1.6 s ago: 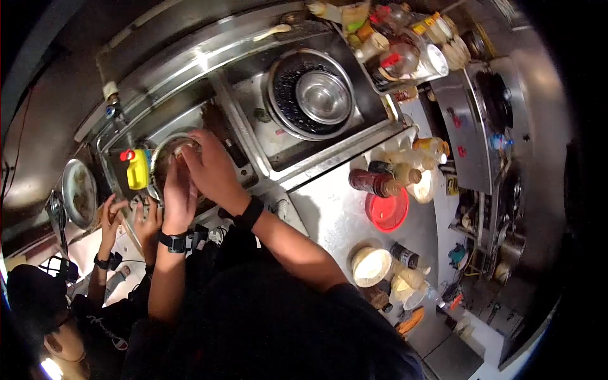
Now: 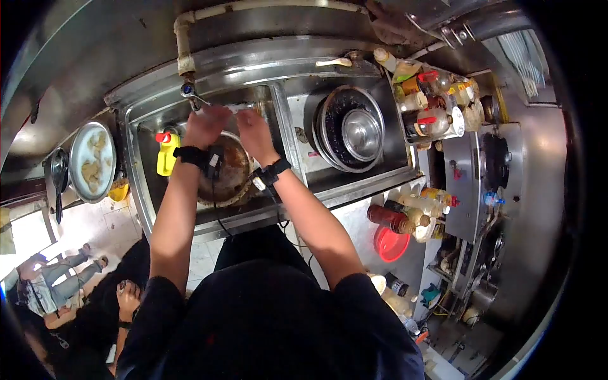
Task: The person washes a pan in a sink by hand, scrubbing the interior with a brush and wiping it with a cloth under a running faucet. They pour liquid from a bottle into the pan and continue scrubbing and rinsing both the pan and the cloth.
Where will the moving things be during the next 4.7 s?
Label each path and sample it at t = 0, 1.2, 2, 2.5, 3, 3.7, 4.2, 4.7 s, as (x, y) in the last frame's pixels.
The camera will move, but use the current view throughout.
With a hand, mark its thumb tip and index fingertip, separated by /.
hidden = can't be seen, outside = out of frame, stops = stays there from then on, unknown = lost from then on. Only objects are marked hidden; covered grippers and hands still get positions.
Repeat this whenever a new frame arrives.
left hand: (206, 105)/(218, 102) (214, 116)/(214, 113) (185, 120)/(202, 123) (165, 129)/(183, 128) (162, 136)/(178, 139) (205, 110)/(213, 110) (196, 109)/(207, 107) (201, 114)/(211, 115)
right hand: (239, 116)/(240, 112) (202, 116)/(210, 112) (198, 128)/(194, 120) (191, 122)/(192, 114) (192, 116)/(193, 112) (198, 116)/(199, 109) (202, 110)/(190, 119) (200, 113)/(192, 120)

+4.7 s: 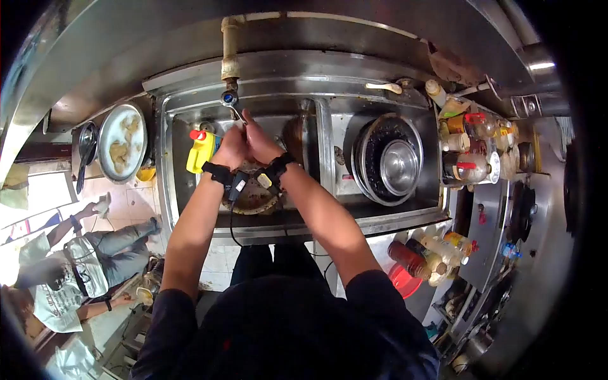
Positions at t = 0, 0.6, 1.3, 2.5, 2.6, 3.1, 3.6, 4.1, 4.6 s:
bamboo pot brush with brown handle: (295, 144) (297, 148) (299, 151) (285, 189) (277, 192) (257, 170) (234, 197) (239, 185) (243, 171)
yellow detergent bottle with red pump: (200, 152) (200, 152) (200, 152) (200, 152) (200, 152) (201, 150) (199, 158) (200, 170) (198, 172)
left hand: (240, 120)/(250, 122) (249, 132)/(257, 129) (211, 177)/(219, 174) (201, 207)/(211, 201) (197, 201)/(208, 198) (201, 170)/(189, 159) (191, 172)/(185, 164) (194, 186)/(188, 177) (193, 188)/(186, 178)
right hand: (240, 119)/(230, 124) (269, 123)/(264, 132) (296, 177)/(298, 179) (309, 211)/(297, 213) (303, 216)/(292, 217) (275, 185)/(278, 179) (249, 200)/(253, 201) (250, 192)/(255, 192) (258, 177)/(263, 173)

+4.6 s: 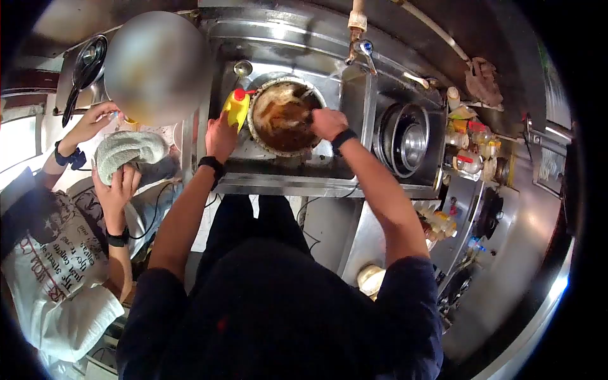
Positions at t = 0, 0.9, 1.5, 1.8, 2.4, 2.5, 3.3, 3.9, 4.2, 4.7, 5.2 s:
bamboo pot brush with brown handle: (302, 117) (305, 136) (302, 117) (298, 126) (312, 135) (311, 136) (307, 142) stops
yellow detergent bottle with red pump: (235, 110) (235, 113) (233, 114) (242, 104) (248, 112) stops
left hand: (234, 125)/(227, 113) (234, 130)/(228, 117) (237, 128)/(228, 116) (248, 110)/(240, 100) (327, 78)/(319, 79) (326, 79)/(320, 82) (325, 68)/(332, 77) (290, 105)/(287, 100) (305, 130)/(300, 124) (300, 100)/(298, 97) (334, 64)/(346, 71)
right hand: (315, 125)/(318, 123) (316, 144)/(319, 141) (307, 129)/(312, 128) (300, 134)/(304, 130) (312, 146)/(317, 136) (313, 148)/(317, 138) (319, 121)/(323, 112) (326, 123)/(329, 107) (194, 198)/(164, 189) (329, 93)/(328, 89) (334, 72)/(332, 71)

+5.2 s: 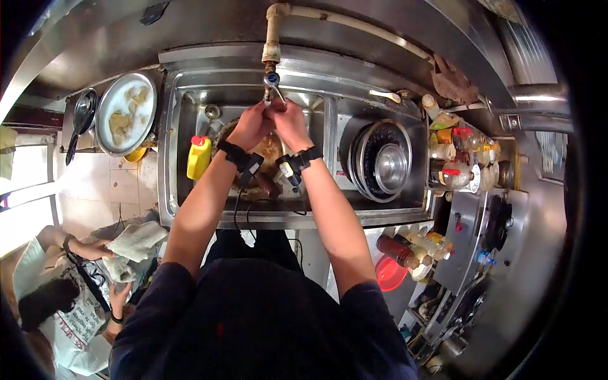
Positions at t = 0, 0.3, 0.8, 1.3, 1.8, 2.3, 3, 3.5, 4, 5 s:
white cleaning cloth: (133, 247) (133, 247) (128, 199) (134, 199) (225, 151) (271, 113) (241, 139) (218, 142) (234, 138) (231, 159)
left hand: (266, 100)/(279, 104) (258, 101)/(271, 102) (243, 144)/(244, 145) (225, 157)/(228, 156) (217, 169)/(219, 156) (258, 122)/(255, 102) (204, 138)/(205, 133) (201, 135)/(199, 130) (203, 135)/(201, 129) (224, 151)/(239, 147)
right hand: (268, 107)/(269, 106) (268, 108)/(268, 107) (139, 225)/(118, 206) (146, 245)/(134, 215) (241, 147)/(233, 135) (266, 122)/(269, 104) (234, 147)/(239, 134) (221, 144)/(219, 139) (233, 141)/(231, 134) (228, 171)/(232, 150)

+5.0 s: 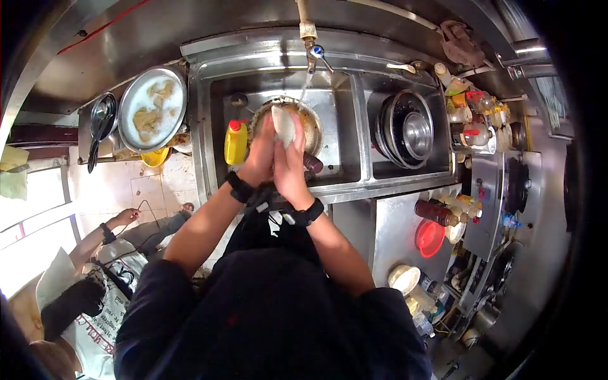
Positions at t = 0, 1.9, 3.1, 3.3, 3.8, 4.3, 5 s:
white cleaning cloth: (283, 126) (280, 137) (283, 148) (281, 144) (284, 144) (294, 145) (297, 125)
left hand: (274, 121)/(285, 118) (273, 124)/(268, 111) (281, 118)/(280, 123) (276, 120)/(275, 131) (280, 116)/(280, 126) (288, 128)/(286, 138) (274, 106)/(282, 102)
right hand: (284, 136)/(283, 117) (293, 139)/(290, 125) (289, 142)/(288, 144) (286, 145)/(284, 141) (287, 139)/(288, 137) (294, 140)/(294, 137) (321, 111)/(305, 107)

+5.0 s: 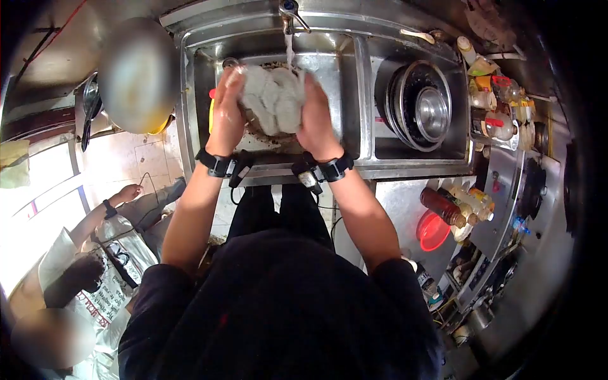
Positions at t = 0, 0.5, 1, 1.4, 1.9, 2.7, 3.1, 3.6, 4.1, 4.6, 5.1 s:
white cleaning cloth: (273, 99) (279, 105) (272, 102) (280, 108) (289, 100) (260, 121) (287, 114) (271, 118) (271, 118) (281, 121) (251, 127)
left hand: (237, 79)/(252, 72) (265, 82)/(276, 88) (267, 90)/(271, 91) (274, 94)/(277, 99) (250, 115)/(257, 110) (236, 91)/(252, 94) (274, 96)/(278, 109) (257, 99)/(264, 104) (260, 102)/(262, 103) (258, 119)/(279, 113) (238, 108)/(238, 100)
right hand: (305, 80)/(287, 76) (290, 85)/(287, 87) (279, 92)/(280, 98) (289, 97)/(287, 92) (340, 77)/(331, 70) (257, 110)/(262, 107) (289, 86)/(285, 91) (268, 102)/(268, 102) (265, 101)/(269, 91) (311, 69)/(289, 86) (248, 120)/(258, 103)

